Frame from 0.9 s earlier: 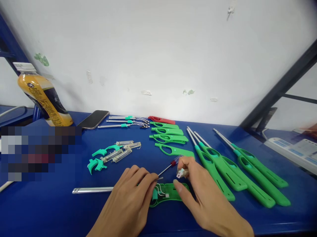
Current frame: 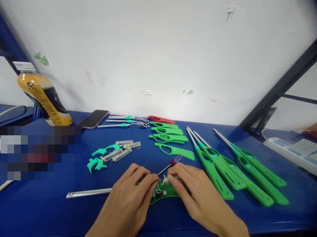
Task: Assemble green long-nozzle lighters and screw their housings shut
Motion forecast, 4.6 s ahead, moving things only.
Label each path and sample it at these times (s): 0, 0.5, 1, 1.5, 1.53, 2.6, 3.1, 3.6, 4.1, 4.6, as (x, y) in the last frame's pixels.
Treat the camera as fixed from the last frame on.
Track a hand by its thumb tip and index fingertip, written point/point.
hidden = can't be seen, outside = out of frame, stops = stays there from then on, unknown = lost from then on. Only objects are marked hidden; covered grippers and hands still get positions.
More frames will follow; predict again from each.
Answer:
green lighter body with metal nozzle: (157, 193) (157, 193) (156, 193) (157, 195) (157, 195) (155, 196) stops
clear plastic fuel tank: (171, 179) (171, 179) (171, 179) (171, 182) (171, 182) (172, 184) (173, 184) (177, 189) stops
left hand: (153, 179)/(161, 183) (153, 179)/(161, 184) (154, 180)/(161, 187) (153, 181)/(160, 187) (153, 181)/(160, 187) (138, 193)/(148, 188) (126, 193)/(146, 192) (128, 191)/(148, 194) (127, 192)/(149, 196) (129, 192)/(152, 194)
right hand: (170, 177)/(168, 184) (170, 177)/(168, 184) (169, 179)/(167, 185) (168, 182)/(165, 187) (168, 183)/(165, 188) (171, 179)/(170, 188) (172, 177)/(174, 190) (173, 185)/(168, 189) (171, 183)/(172, 194) (168, 186)/(173, 199)

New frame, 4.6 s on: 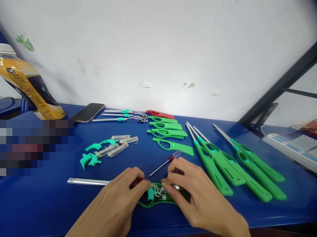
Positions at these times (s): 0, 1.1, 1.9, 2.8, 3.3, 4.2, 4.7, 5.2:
green lighter body with metal nozzle: (152, 194) (150, 187) (151, 187) (150, 186) (150, 186) (153, 191) (151, 192) (148, 193)
clear plastic fuel tank: (173, 188) (167, 182) (168, 182) (169, 181) (168, 181) (172, 187) stops
green housing cover half: (173, 147) (173, 147) (173, 147) (173, 147) (173, 147) (173, 147) (175, 149) (169, 179)
left hand: (125, 189)/(149, 190) (129, 188)/(145, 181) (136, 191)/(148, 186) (137, 191)/(146, 184) (138, 189)/(149, 182) (139, 196)/(148, 198) unknown
right hand: (166, 183)/(171, 196) (165, 181)/(157, 184) (164, 181)/(156, 185) (164, 181)/(165, 186) (167, 177)/(162, 185) (185, 156)/(177, 148) (188, 154)/(177, 147) (192, 182)/(175, 170)

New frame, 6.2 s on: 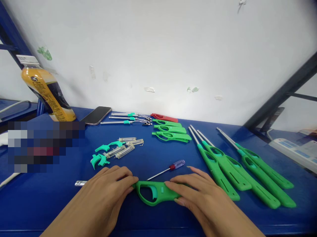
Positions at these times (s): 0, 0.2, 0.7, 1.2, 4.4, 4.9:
green lighter body with metal nozzle: (153, 193) (153, 193) (154, 194) (154, 194) (169, 202) (165, 199)
green housing cover half: (164, 192) (164, 193) (165, 194) (164, 193) (182, 196) (178, 192)
left hand: (123, 180)/(138, 191) (125, 178)/(139, 189) (119, 181)/(138, 188) (117, 177)/(120, 188) unknown
right hand: (179, 194)/(164, 184) (179, 195)/(165, 185) (179, 194)/(165, 191) (178, 197)/(164, 195) (169, 206)/(180, 218) (167, 200)/(171, 206)

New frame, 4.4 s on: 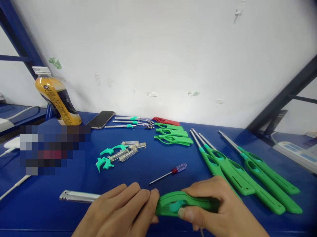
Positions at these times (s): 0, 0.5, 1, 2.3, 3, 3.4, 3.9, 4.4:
green lighter body with metal nozzle: (171, 205) (168, 202) (161, 199) (160, 195) stops
green housing cover half: (183, 199) (180, 195) (171, 195) stops
small screwdriver with purple and red handle: (170, 173) (170, 173) (170, 173) (189, 160) (198, 162) (209, 173) (195, 169) (198, 169)
right hand: (171, 209)/(182, 222) (169, 203)/(173, 210) (170, 197)/(167, 196) (201, 163)/(191, 162) (209, 166)/(203, 166) (213, 162)/(212, 153) (203, 160)/(204, 158) (210, 161)/(212, 158)

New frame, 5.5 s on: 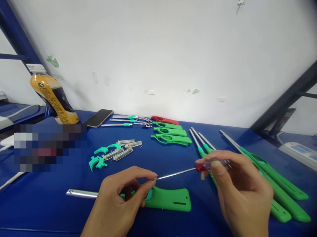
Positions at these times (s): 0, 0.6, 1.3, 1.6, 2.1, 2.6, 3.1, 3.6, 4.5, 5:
green lighter body with metal nozzle: (151, 197) (151, 197) (151, 197) (151, 197) (151, 197) (139, 194) (141, 194) (138, 195) (140, 197) (141, 197)
green housing cover half: (163, 198) (163, 198) (163, 198) (163, 198) (163, 198) (162, 194) (162, 195) (162, 194) (158, 194) (158, 194)
small screwdriver with purple and red handle: (194, 169) (191, 169) (190, 169) (190, 169) (193, 170) (216, 198) (213, 181) (204, 180) (197, 174) (193, 172)
tiny metal screw: (157, 179) (156, 178) (155, 177) (155, 177) (159, 184) (185, 206) (190, 200) (195, 195) (187, 191) (187, 190)
left hand: (156, 177)/(157, 181) (156, 177)/(156, 182) (154, 176)/(155, 178) (152, 175)/(155, 167) (154, 181)/(158, 170) (173, 201)/(189, 188) (183, 191)/(199, 186) (179, 201)/(188, 190) (160, 200)/(173, 191) (160, 199)/(173, 190)
right hand: (209, 161)/(209, 159) (203, 162)/(205, 160) (204, 162)/(204, 159) (207, 162)/(206, 148) (212, 159)/(210, 148) (228, 188)/(239, 167) (210, 179)/(205, 169) (208, 174)/(197, 155) (200, 169)/(195, 149) (192, 172)/(193, 154)

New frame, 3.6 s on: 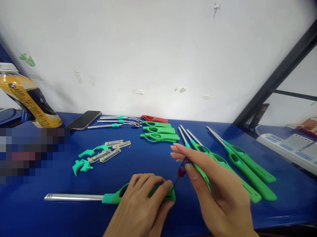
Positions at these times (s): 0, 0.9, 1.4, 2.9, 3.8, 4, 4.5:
small screwdriver with purple and red handle: (180, 173) (175, 169) (173, 167) (175, 174) stops
tiny metal screw: (172, 188) (166, 185) stops
left hand: (165, 196)/(173, 185) (147, 197)/(160, 187) (147, 196)/(160, 186) stops
right hand: (186, 168)/(174, 150) (181, 164)/(173, 146) (173, 167)/(171, 150) (177, 168)/(170, 157) (178, 166)/(169, 154) (175, 165)/(171, 155) (173, 167)/(171, 156)

